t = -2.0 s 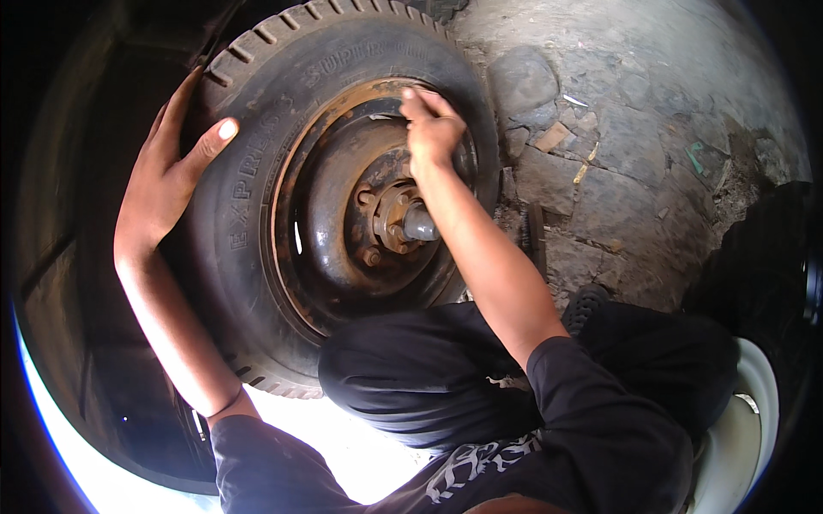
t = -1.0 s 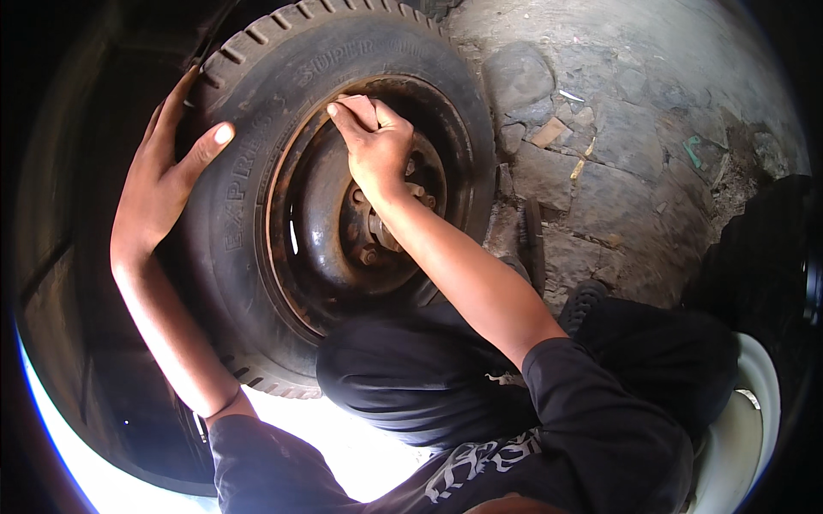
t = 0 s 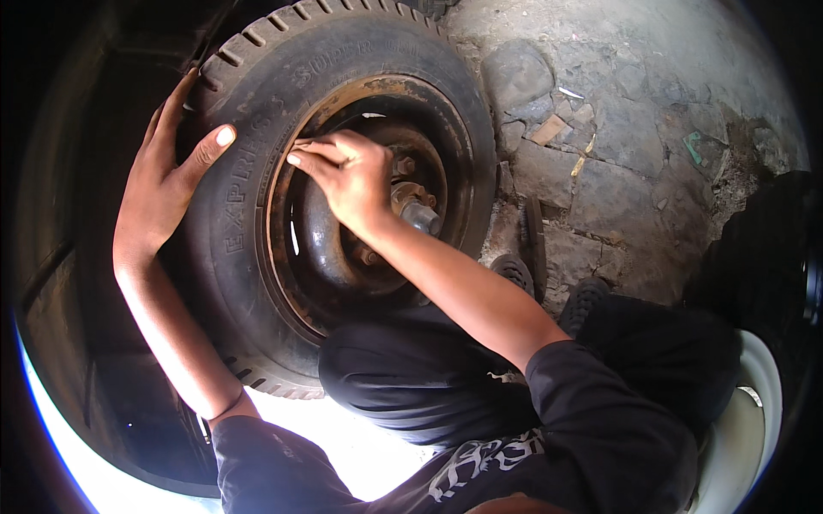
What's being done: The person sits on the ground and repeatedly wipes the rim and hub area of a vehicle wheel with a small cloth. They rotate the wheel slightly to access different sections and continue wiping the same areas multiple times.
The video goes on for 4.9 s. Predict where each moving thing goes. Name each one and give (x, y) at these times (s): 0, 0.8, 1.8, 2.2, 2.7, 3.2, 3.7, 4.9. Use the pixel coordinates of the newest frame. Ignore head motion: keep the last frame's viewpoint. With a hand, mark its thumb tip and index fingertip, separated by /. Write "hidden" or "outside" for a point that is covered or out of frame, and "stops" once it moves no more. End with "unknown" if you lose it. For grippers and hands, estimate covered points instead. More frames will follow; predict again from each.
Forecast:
small reddish-brown piece of abrasive cloth: (306, 143) (297, 206) (370, 289) (433, 283) (438, 271) (482, 229) (459, 235) (455, 241)
left hand: (236, 122)/(193, 69) (150, 177)/(162, 151) (157, 158)/(168, 136) (153, 161)/(167, 138) (146, 175)/(163, 151) (151, 180)/(162, 155) (146, 182)/(160, 157) (210, 191)/(150, 165)
right hand: (302, 145)/(312, 136) (295, 227)/(296, 209) (369, 295)/(364, 293) (433, 287)/(420, 282) (433, 284)/(429, 278) (469, 233)/(479, 227) (452, 238)/(454, 233) (447, 243)/(454, 236)

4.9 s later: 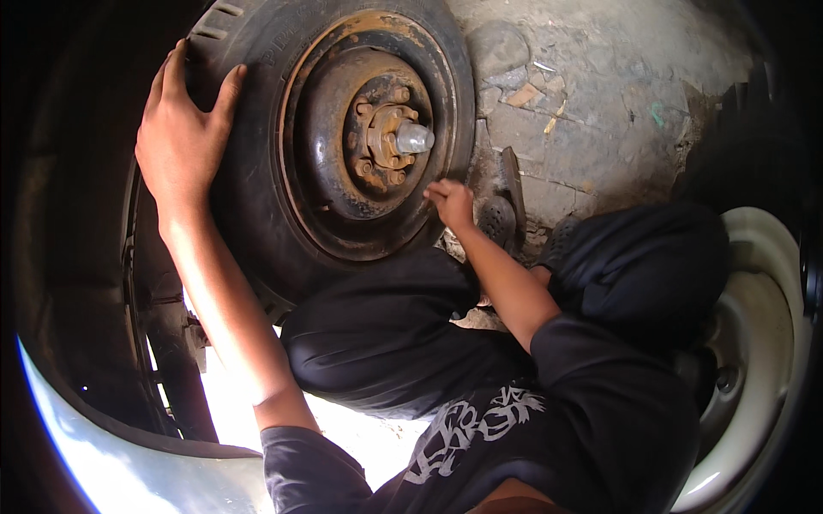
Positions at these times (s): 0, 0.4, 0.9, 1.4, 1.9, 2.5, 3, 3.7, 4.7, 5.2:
small reddish-brown piece of abrasive cloth: (432, 190) (438, 176) (401, 178) (383, 180) (385, 183) (383, 175) (382, 173) (386, 179) (381, 178) (380, 175)
right hand: (424, 192)/(431, 185) (431, 181)/(437, 176) (394, 180)/(400, 177) (372, 182)/(379, 176) (376, 187)/(386, 180) (373, 180)/(382, 174) (375, 178)/(383, 170) (377, 185)/(385, 178) stops

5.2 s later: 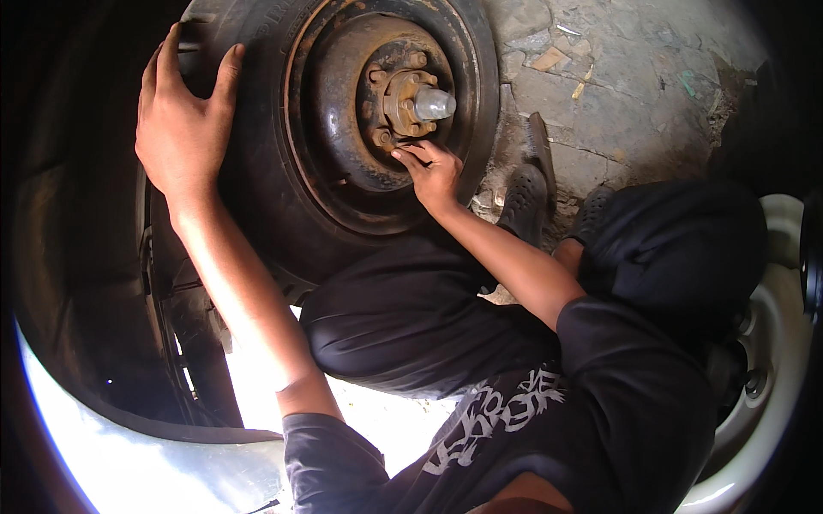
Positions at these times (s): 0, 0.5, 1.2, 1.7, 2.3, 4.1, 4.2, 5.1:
small reddish-brown piece of abrasive cloth: (403, 146) (425, 144) (418, 118) (428, 124) (430, 130) (424, 138) (422, 138) (397, 92)
left hand: (241, 44)/(177, 28) (243, 44)/(178, 25) (242, 45)/(178, 25) (243, 46)/(180, 26) (244, 46)/(189, 21) (249, 48)/(196, 22) (250, 46)/(197, 22) (380, 90)/(383, 67)
right hand: (396, 154)/(406, 147) (417, 147)/(424, 143) (414, 121)/(423, 115) (420, 128)/(431, 129) (423, 131)/(430, 139) (417, 136)/(420, 141) (414, 139)/(419, 143) (401, 83)/(407, 65)

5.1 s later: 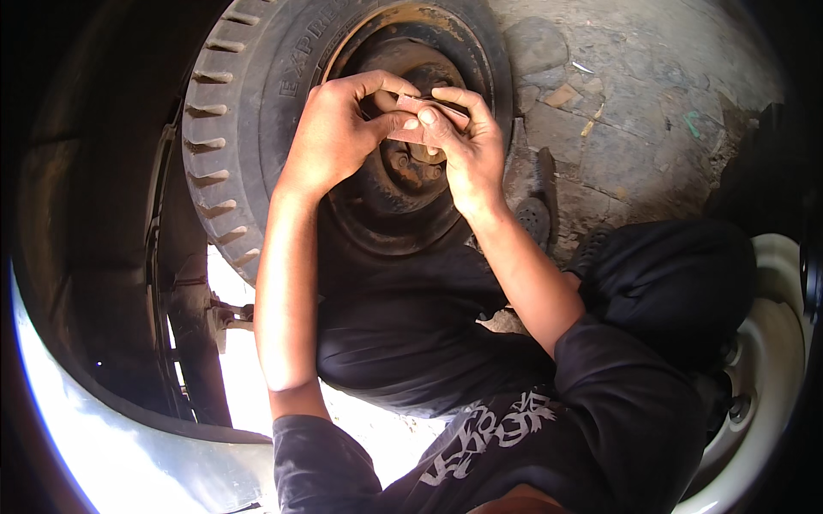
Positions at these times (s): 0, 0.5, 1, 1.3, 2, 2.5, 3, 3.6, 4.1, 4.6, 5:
small reddish-brown piece of abrasive cloth: (419, 120) (411, 124) (465, 57) outside outside outside (490, 5) (520, 18) (463, 43) (460, 34) (460, 47)
left hand: (404, 116)/(408, 94) (394, 113)/(406, 100) (427, 42)/(435, 24) outside outside (429, 5)/outside (476, 23)/(469, 3) (495, 22)/(496, 16) (446, 52)/(443, 50) (438, 46)/(433, 35) (436, 49)/(438, 39)
right hand: (425, 112)/(431, 95) (424, 112)/(422, 98) (463, 71)/(466, 24) outside outside (469, 8)/outside (492, 2)/outside outside (452, 28)/(437, 27) (451, 22)/(444, 17) (441, 32)/(436, 24)

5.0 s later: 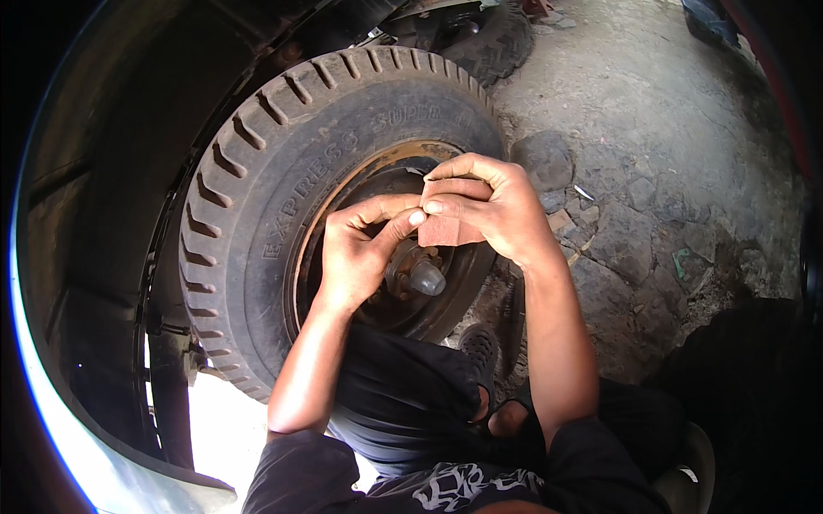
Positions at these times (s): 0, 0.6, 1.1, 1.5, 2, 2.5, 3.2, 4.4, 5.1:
small reddish-brown piece of abrasive cloth: (446, 218) (423, 198) (423, 194) (430, 195) (429, 194) (426, 194) (415, 187) (410, 195) (406, 194)
left hand: (422, 217)/(428, 202) (402, 205)/(399, 191) (415, 202)/(411, 195) (412, 196)/(411, 184) (412, 200)/(412, 184) (408, 198)/(410, 183) (408, 197)/(410, 184) (410, 205)/(409, 183) (399, 195)/(403, 186)
right hand: (430, 201)/(429, 184) (440, 184)/(473, 124) (425, 195)/(430, 164) (436, 192)/(440, 160) (441, 188)/(451, 158) (439, 188)/(449, 164) (427, 206)/(423, 171) (424, 211)/(419, 190) (413, 209)/(405, 187)

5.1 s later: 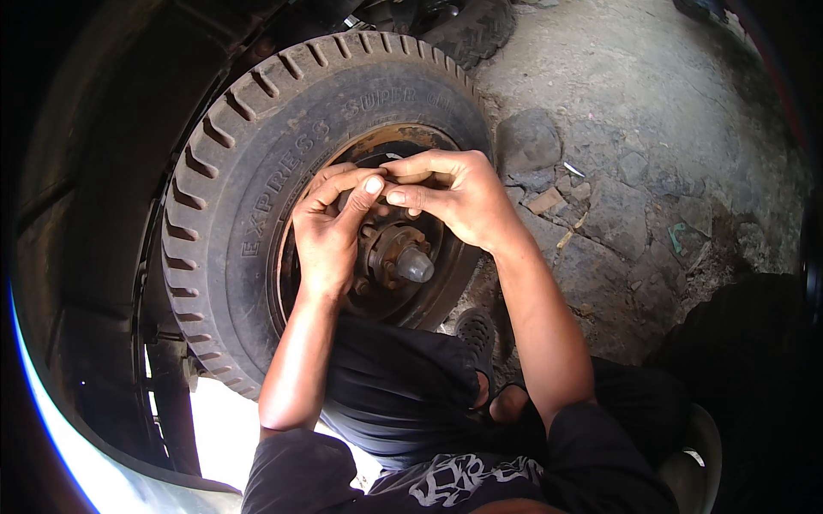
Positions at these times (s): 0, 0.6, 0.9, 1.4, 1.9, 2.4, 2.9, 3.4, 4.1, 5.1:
small reddish-brown piece of abrasive cloth: (385, 180) (393, 162) (391, 137) (375, 146) (389, 137) (392, 135) (373, 139) (375, 138) (358, 157) (336, 186)
left hand: (377, 181)/(381, 172) (331, 174)/(274, 131) (268, 185)/(223, 146) (292, 162)/(300, 150) (294, 165)/(302, 150) (152, 261)/(206, 192) (153, 159)/(175, 143) (164, 135)/(196, 130) (178, 130)/(198, 122) (173, 131)/(198, 127)
right hand: (392, 195)/(384, 173) (400, 165)/(396, 150) (396, 141)/(400, 132) (387, 148)/(390, 143) (388, 142)/(395, 142) (391, 139)/(395, 136) (373, 145)/(378, 136) (370, 141)/(378, 133) (352, 155)/(358, 151) (331, 192)/(334, 184)

